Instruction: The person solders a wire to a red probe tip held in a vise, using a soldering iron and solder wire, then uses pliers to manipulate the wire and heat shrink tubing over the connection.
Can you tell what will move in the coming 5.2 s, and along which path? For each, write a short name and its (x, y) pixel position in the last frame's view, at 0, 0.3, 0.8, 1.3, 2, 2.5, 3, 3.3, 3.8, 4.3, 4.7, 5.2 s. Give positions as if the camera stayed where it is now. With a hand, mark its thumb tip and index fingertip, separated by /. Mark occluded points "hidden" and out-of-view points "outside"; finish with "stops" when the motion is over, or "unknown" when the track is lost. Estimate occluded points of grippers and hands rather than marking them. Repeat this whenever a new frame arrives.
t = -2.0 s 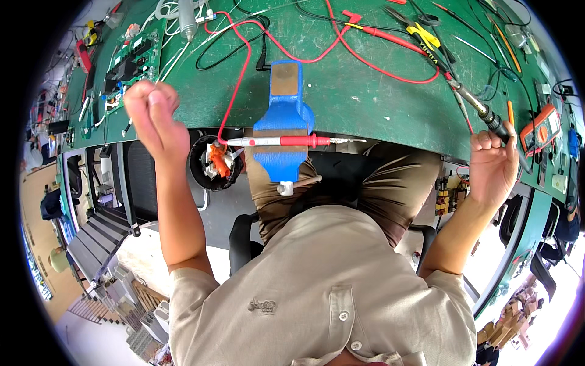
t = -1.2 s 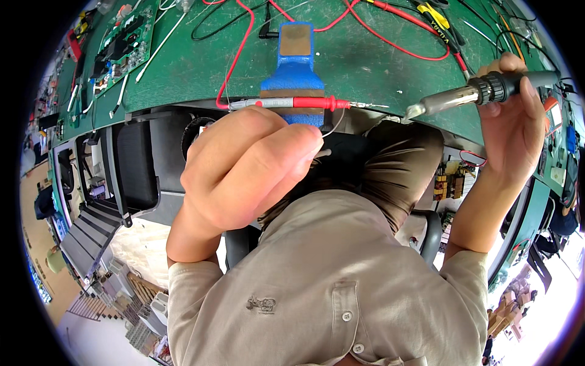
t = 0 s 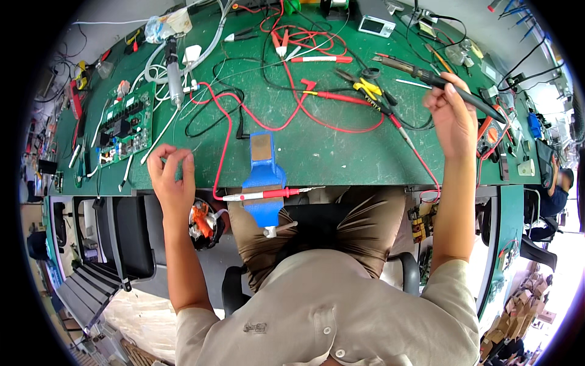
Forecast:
soldering iron with black handle: (430, 78) (419, 27) outside outside hidden hidden hidden hidden hidden hidden hidden hidden
thin silver solder wire: (196, 148) (197, 139) (196, 138) (195, 137) (196, 140) (191, 156) stops
yellow and black needle-nose pliers: (361, 83) (361, 83) (361, 83) (361, 83) (361, 83) (364, 82) (399, 73) (385, 201) (337, 247) (317, 240) (312, 240) (324, 245)
left hand: (186, 156)/(185, 151) (187, 153)/(186, 148) (188, 160)/(187, 156) (187, 164)/(185, 158) (187, 159)/(187, 146) (175, 157)/(165, 145) (188, 231)/(185, 215) (328, 272)/(327, 230) (324, 280)/(320, 264) (308, 271)/(303, 274) (306, 274)/(303, 276) (311, 276)/(311, 257)
right hand: (453, 86)/(441, 72) (444, 27)/(417, 19) outside outside (353, 5)/(359, 5) (370, 91)/(372, 79) (434, 89)/(414, 71) (418, 216)/(387, 193) (327, 262)/(310, 255) (314, 244)/(299, 251) (305, 245)/(294, 250) (313, 259)/(304, 253)

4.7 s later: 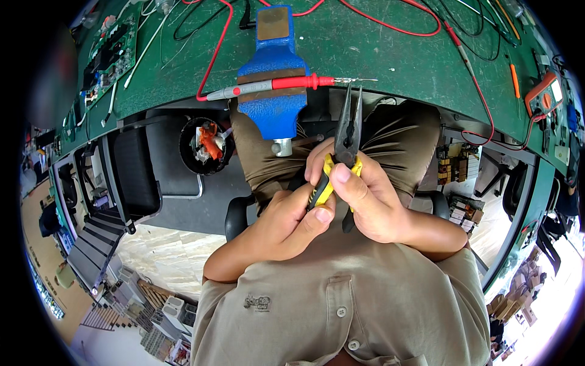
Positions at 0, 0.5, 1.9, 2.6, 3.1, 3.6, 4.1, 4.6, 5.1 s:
yellow and black needle-nose pliers: (343, 165) (358, 173) (332, 162) (348, 157) (395, 135) (421, 90) (421, 60) (430, 82) (431, 98)
left hand: (329, 212)/(325, 213) (336, 214)/(337, 186) (321, 221)/(315, 221) (330, 256)/(326, 229) (326, 219)/(312, 212) (330, 212)/(319, 208) (329, 211)/(319, 207) (331, 215)/(323, 209) (335, 218)/(330, 209)
right hand: (334, 171)/(316, 177) (343, 192)/(329, 182) (333, 159)/(314, 187) (345, 157)/(329, 184) (389, 141)/(408, 174) (416, 109)/(453, 123) (435, 96)/(469, 84) (448, 116)/(444, 111) (443, 135)/(444, 138)

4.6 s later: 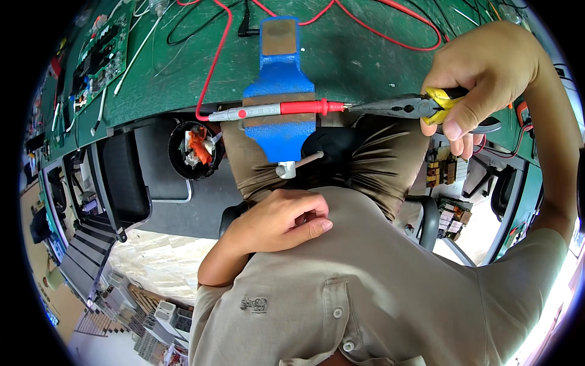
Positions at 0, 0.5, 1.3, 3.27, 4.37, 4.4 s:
yellow and black needle-nose pliers: (433, 106) (433, 122) (441, 75) (544, 69) (285, 208) (282, 205)
left hand: (327, 227)/(320, 221) (332, 230)/(327, 220) (364, 256)/(377, 233) (130, 272)/(100, 98) (270, 241)/(252, 190) (270, 240)/(247, 184)
right hand: (448, 140)/(442, 131) (443, 159)/(441, 158) (456, 98)/(449, 78) unknown

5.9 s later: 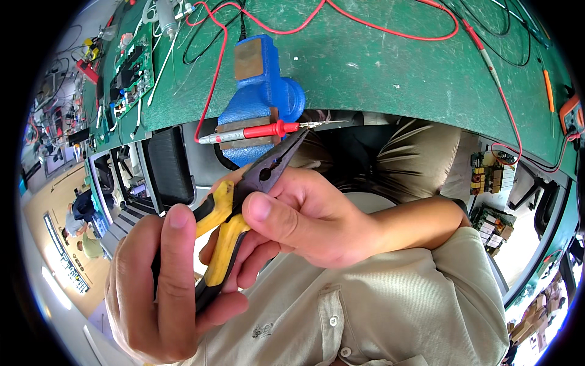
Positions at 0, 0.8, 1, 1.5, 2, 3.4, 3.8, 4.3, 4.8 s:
left hand: (256, 314)/(167, 209) (256, 304)/(171, 207) (255, 300)/(173, 206) unknown
right hand: (245, 196)/(217, 235) (243, 190)/(217, 227) (243, 191)/(218, 226) (241, 191)/(209, 223) (240, 195)/(202, 210) (250, 195)/(217, 240) (248, 191)/(204, 225) (241, 180)/(207, 227) (239, 179)/(204, 223)

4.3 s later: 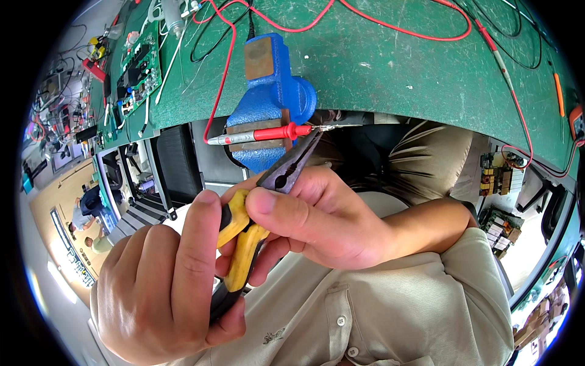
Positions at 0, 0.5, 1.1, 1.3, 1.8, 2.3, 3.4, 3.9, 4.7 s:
yellow and black needle-nose pliers: (251, 208) (248, 204) (247, 204) (246, 205) (235, 193) (248, 197) (277, 221) (337, 178) (341, 161)
left hand: (240, 295)/(193, 195) (228, 291)/(193, 194) (226, 291)/(189, 194) (220, 290)/(193, 191) (176, 269)/(181, 175) (173, 260)/(215, 204) (243, 259)/(232, 204) (310, 214)/(302, 178) (313, 204)/(313, 165)
right hand: (253, 186)/(217, 231) (251, 184)/(214, 227) (253, 186)/(210, 225) (253, 187)/(208, 227) (250, 177)/(190, 204) (254, 179)/(207, 210) (258, 238)/(248, 233) (351, 202)/(321, 187) (339, 183)/(308, 165)

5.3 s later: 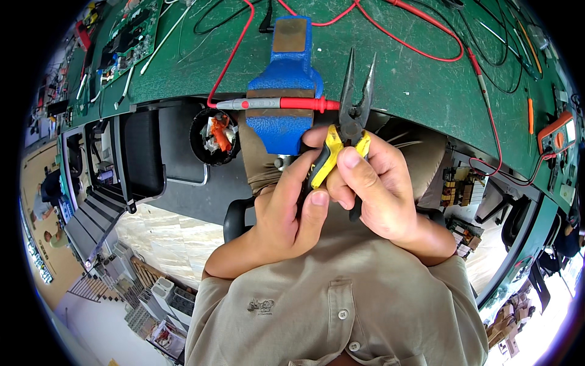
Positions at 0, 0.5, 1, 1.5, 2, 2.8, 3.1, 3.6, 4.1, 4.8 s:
yellow and black needle-nose pliers: (348, 139) (407, 172) (449, 139) (455, 101) (452, 79) (448, 66) (446, 61) (460, 73) (452, 130) (367, 180)
left hand: (323, 191)/(315, 153) (375, 206)/(377, 188) (440, 160)/(455, 181) (436, 119)/(465, 155) (426, 97)/(468, 138) (423, 86)/(467, 125) (421, 85)/(467, 124) (433, 97)/(473, 130) (437, 144)/(455, 109) (355, 166)/(397, 148)
right hand: (345, 150)/(309, 140) (400, 188)/(389, 180) (454, 162)/(456, 160) (451, 102)/(461, 102) (453, 69)/(464, 61) (463, 71)/(471, 49) (467, 72)/(472, 46) (479, 96)/(480, 58) (432, 166)/(430, 137) (350, 196)/(340, 205)

